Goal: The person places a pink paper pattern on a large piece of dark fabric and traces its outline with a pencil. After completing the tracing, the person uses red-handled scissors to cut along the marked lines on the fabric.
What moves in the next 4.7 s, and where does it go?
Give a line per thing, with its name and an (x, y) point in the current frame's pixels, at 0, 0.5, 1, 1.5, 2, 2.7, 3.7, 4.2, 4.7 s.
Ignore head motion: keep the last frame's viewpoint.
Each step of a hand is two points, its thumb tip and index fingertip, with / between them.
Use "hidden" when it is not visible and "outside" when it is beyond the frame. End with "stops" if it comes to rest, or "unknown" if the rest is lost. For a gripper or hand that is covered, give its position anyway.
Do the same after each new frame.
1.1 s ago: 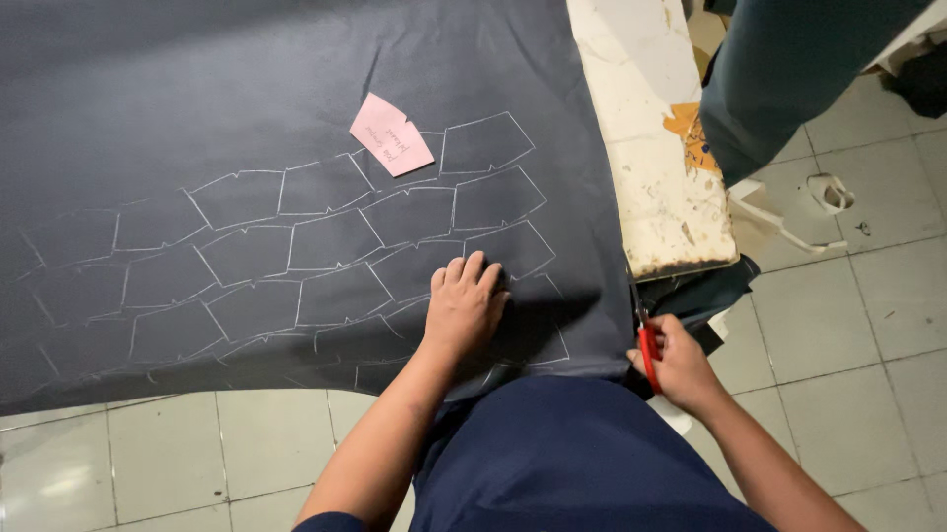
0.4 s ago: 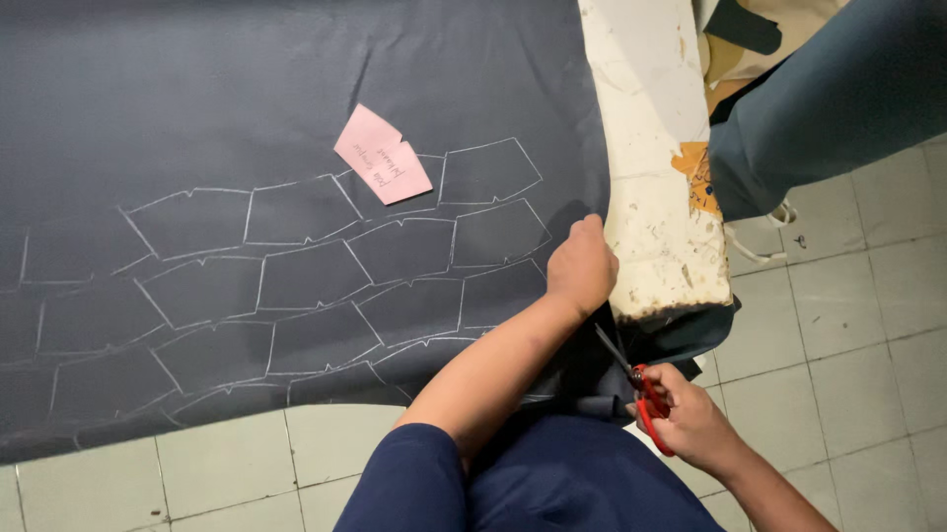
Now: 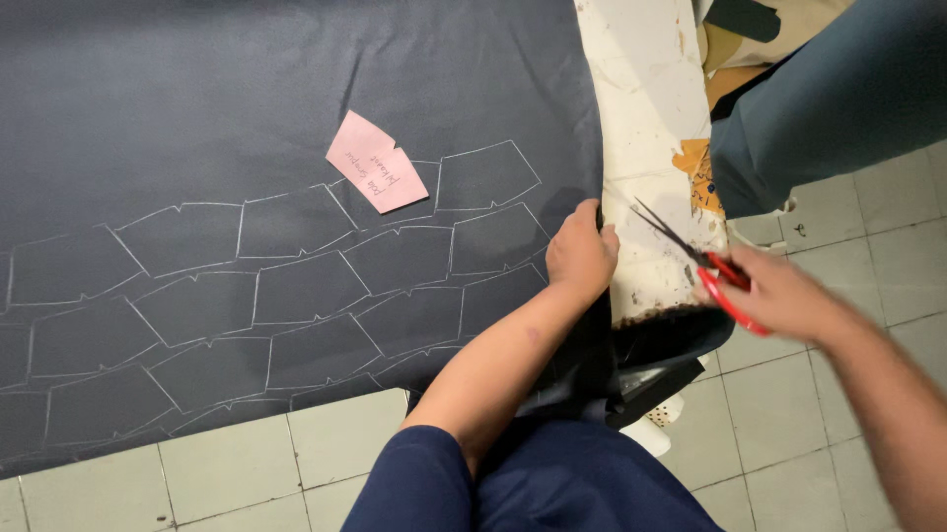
red-handled scissors: (704, 263) (657, 205) (662, 197) (647, 187) (622, 186) (596, 187) (561, 199) (530, 206) (502, 212)
left hand: (613, 229)/(594, 201) (610, 242)/(600, 217) (615, 242)/(603, 205) (615, 245)/(601, 233) (615, 247)/(609, 240) (617, 255)/(611, 249) (618, 271)/(618, 261) (616, 280)/(620, 265) (621, 286)/(623, 273)
right hand: (697, 295)/(722, 273) (652, 236)/(677, 208) (661, 229)/(692, 201) (649, 211)/(676, 192) (623, 212)/(650, 192) (599, 205)/(620, 190) (568, 225)/(586, 207) (537, 232)/(557, 218) (512, 235)/(528, 223)

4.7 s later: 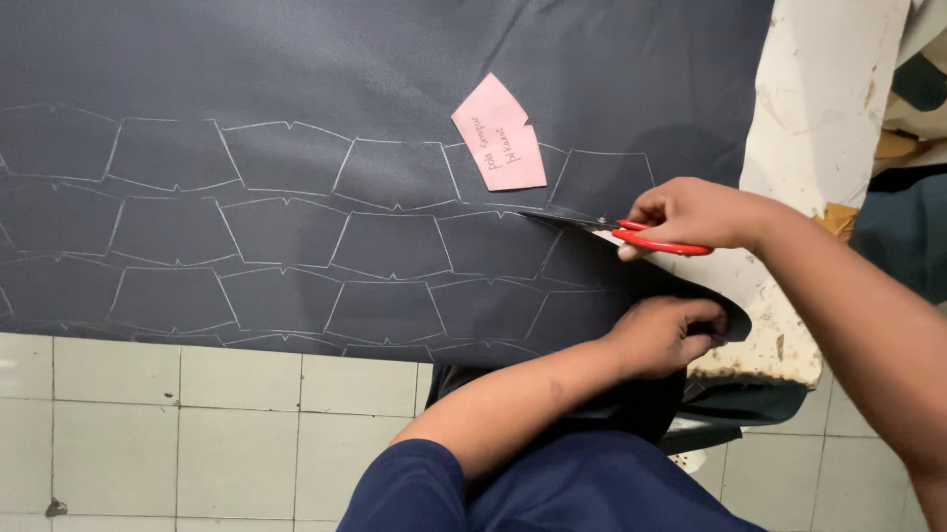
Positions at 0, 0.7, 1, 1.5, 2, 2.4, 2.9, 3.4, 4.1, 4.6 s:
red-handled scissors: (616, 228) (577, 216) (576, 210) (549, 209) (541, 203) (524, 213) (503, 209) (488, 211) (478, 217) (472, 216)
large dark fabric with traced outlines: (405, 177) (404, 179) (404, 180) (402, 186) (398, 188) (399, 191) (398, 191) (403, 193) (404, 194) (375, 195)
left hand: (714, 343)/(720, 329) (708, 350)/(720, 336) (706, 352)/(714, 340) (639, 315)/(640, 299) (548, 242)/(563, 222) (555, 262)/(570, 236) (561, 260)/(577, 233) (566, 257)/(581, 232) (566, 271)/(578, 243) (445, 248)/(457, 224)
right hand: (621, 256)/(637, 247) (586, 245)/(603, 234) (584, 244)/(607, 226) (558, 227)/(573, 218) (548, 224)/(560, 207) (532, 225)/(551, 223) (512, 228)/(529, 218) (498, 236)/(516, 215) (483, 241)/(506, 228) (482, 244)/(503, 235)

